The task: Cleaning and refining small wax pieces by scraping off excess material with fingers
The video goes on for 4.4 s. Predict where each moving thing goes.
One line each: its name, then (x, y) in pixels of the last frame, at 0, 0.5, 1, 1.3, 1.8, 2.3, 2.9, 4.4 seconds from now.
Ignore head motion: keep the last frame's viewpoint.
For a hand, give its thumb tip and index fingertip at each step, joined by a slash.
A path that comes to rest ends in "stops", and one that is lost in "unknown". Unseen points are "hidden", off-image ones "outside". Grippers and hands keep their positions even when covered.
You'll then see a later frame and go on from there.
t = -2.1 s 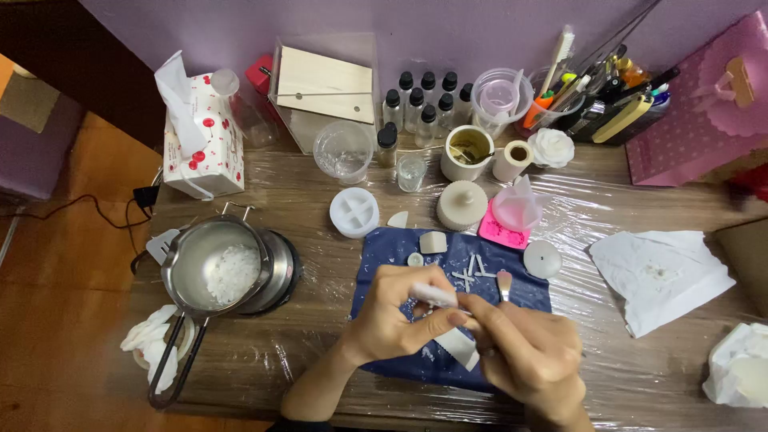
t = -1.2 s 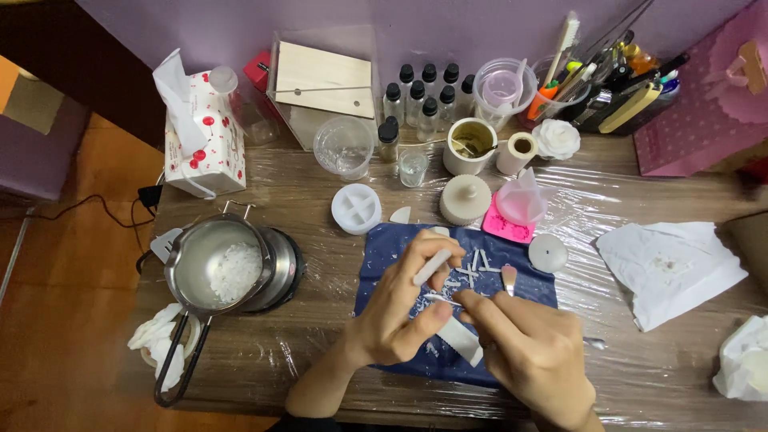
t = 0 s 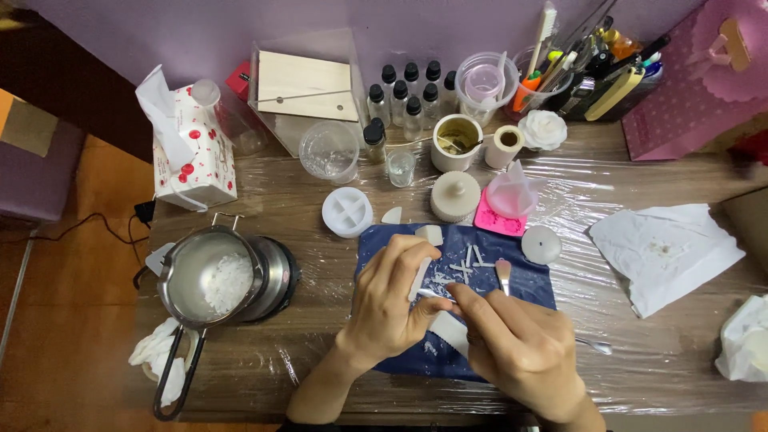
small flat white wax piece: (419, 278) (406, 283) (408, 283) (410, 289) (411, 296) (398, 303) (407, 299) (406, 294)
thin metal spatula tool: (514, 323) (503, 316) (503, 332) (505, 335) (511, 333) (502, 324) (502, 344) (508, 332)
left hand: (446, 307)/(437, 255) (444, 289)/(432, 271) (442, 316)/(432, 278) (446, 325)/(431, 279) (453, 327)/(426, 284) (452, 306)/(419, 290) (449, 337)/(426, 298) (451, 333)/(419, 297)
right hand: (472, 303)/(456, 287) (464, 292)/(450, 280) (459, 314)/(442, 301) (476, 322)/(446, 305) (489, 315)/(451, 300) (479, 302)/(450, 286) (470, 335)/(444, 321) (469, 319)/(448, 303)

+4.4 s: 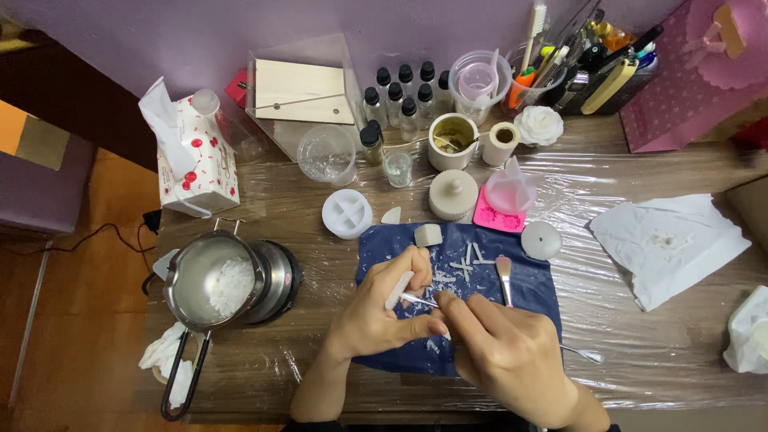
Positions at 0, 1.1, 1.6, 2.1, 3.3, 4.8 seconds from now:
small flat white wax piece: (398, 290) (398, 301) (394, 308) (400, 298) (398, 296) (402, 314)
left hand: (442, 327)/(412, 293) (438, 341)/(412, 296) (437, 325)/(408, 296) (440, 328)/(414, 293) (448, 324)/(408, 298) (439, 342)/(419, 300)
right hand: (463, 314)/(443, 299) (465, 320)/(441, 309) (474, 315)/(442, 299) (466, 329)/(442, 313) (470, 327)/(446, 305) (480, 341)/(446, 317)

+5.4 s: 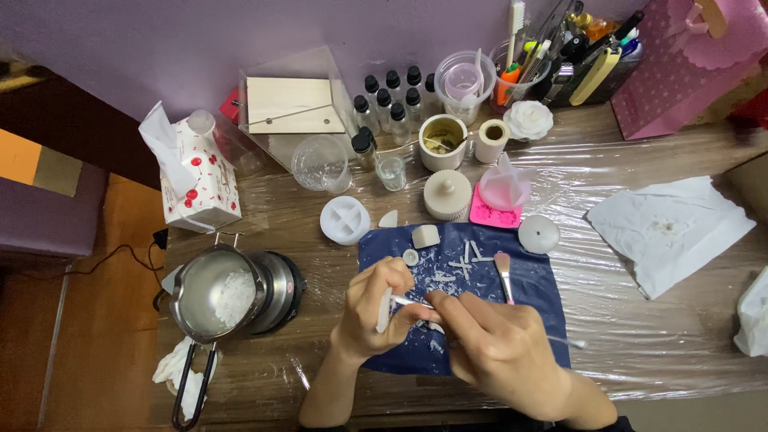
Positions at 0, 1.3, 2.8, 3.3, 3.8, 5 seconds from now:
small flat white wax piece: (384, 310) (391, 310) (387, 312) (395, 284) (414, 289) (384, 266)
thin metal spatula tool: (490, 322) (498, 335) (488, 326) (495, 312) (502, 312) (491, 315)
left hand: (424, 313)/(401, 296) (431, 336)/(402, 302) (428, 319)/(400, 303) (422, 299)/(415, 257) (419, 294)/(420, 239) (386, 271)/(382, 258)
right hand: (466, 319)/(434, 301) (463, 334)/(443, 322) (464, 327)/(435, 309) (470, 299)/(433, 271) (450, 294)/(430, 262) (429, 297)/(430, 287)

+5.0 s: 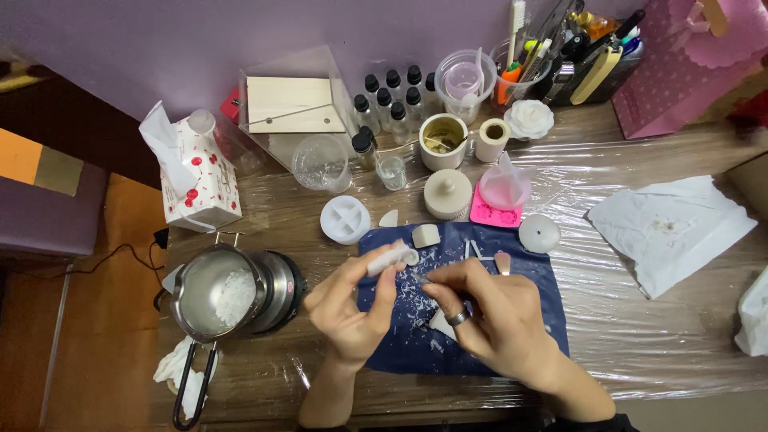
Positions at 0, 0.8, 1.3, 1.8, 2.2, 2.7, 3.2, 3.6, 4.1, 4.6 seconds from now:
small flat white wax piece: (388, 259) (416, 274) (414, 280) (421, 287) (423, 289) (425, 290) (425, 288) (425, 289) (424, 288) (402, 282)
left hand: (390, 263)/(386, 250) (416, 278)/(407, 261) (407, 282)/(406, 272) (415, 284)/(410, 283) (417, 287)/(412, 286) (420, 285)/(415, 287) (421, 289)/(417, 288) (426, 287)/(418, 289) (423, 293)/(419, 288) (394, 283)/(396, 282)
right hand: (433, 289)/(434, 279) (437, 299)/(427, 243) (430, 290)/(416, 250) (429, 288)/(416, 258) (433, 287)/(419, 261) (437, 284)/(420, 263) (438, 281)/(418, 262) (435, 282)/(422, 261) (436, 278)/(421, 262) (427, 281)/(413, 267)

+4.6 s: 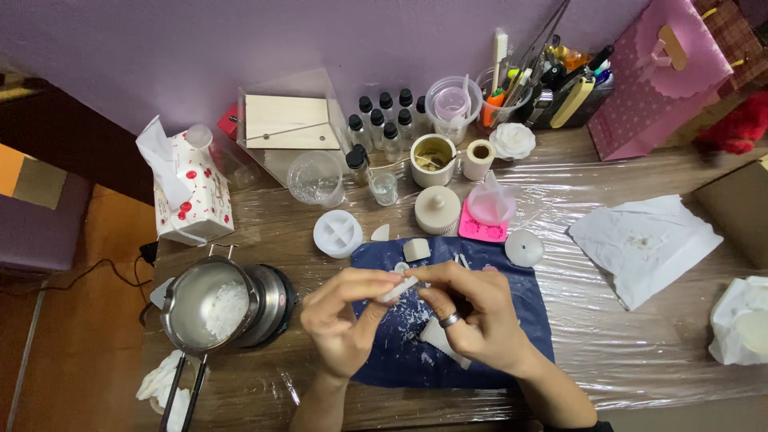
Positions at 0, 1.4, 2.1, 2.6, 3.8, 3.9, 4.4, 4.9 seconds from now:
small flat white wax piece: (398, 289) (400, 309) (419, 331) (423, 330) (425, 322) (425, 321) (425, 288) (399, 277)
left hand: (391, 291)/(394, 289) (391, 302)/(403, 297) (408, 314)/(411, 328) (412, 314)/(417, 326) (413, 305)/(419, 319) (413, 304)/(418, 318) (429, 282)/(428, 293) (389, 275)/(403, 280)
right hand: (422, 289)/(409, 276) (423, 327)/(401, 279) (437, 311)/(409, 304) (443, 306)/(410, 300) (454, 308)/(411, 295) (456, 310)/(411, 293) (462, 248)/(453, 221) (447, 291)/(438, 284)

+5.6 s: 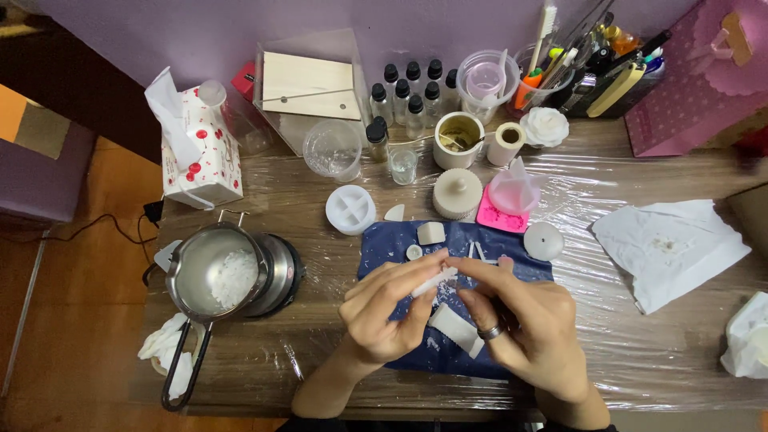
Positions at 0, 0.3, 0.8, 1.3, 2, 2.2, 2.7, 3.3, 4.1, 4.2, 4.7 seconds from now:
small flat white wax piece: (434, 282) (439, 272) (445, 279) (448, 285) (440, 257) (443, 263) (447, 269) (447, 273) (442, 263) (443, 265) (444, 275)
thin metal spatula tool: (511, 312) (506, 321) (515, 325) (519, 311) (513, 315) (516, 321) (530, 317) (533, 310) (520, 320) (522, 321) (529, 315)
left hand: (431, 284)/(439, 266) (423, 278)/(434, 252) (432, 289)/(440, 261) (439, 289)/(445, 266) (436, 267)/(439, 242) (433, 269)/(442, 248) (446, 280)/(447, 252) (452, 279)/(451, 258) (439, 270)/(443, 247) (438, 267)/(444, 250) (448, 277)/(446, 256)
right hand: (468, 294)/(457, 266) (453, 302)/(459, 247) (460, 305)/(459, 258) (490, 295)/(458, 262) (455, 293)/(458, 236) (459, 294)/(462, 243) (472, 292)/(461, 250) (507, 310)/(458, 250) (459, 296)/(463, 238) (460, 299)/(461, 241) (468, 292)/(453, 251)

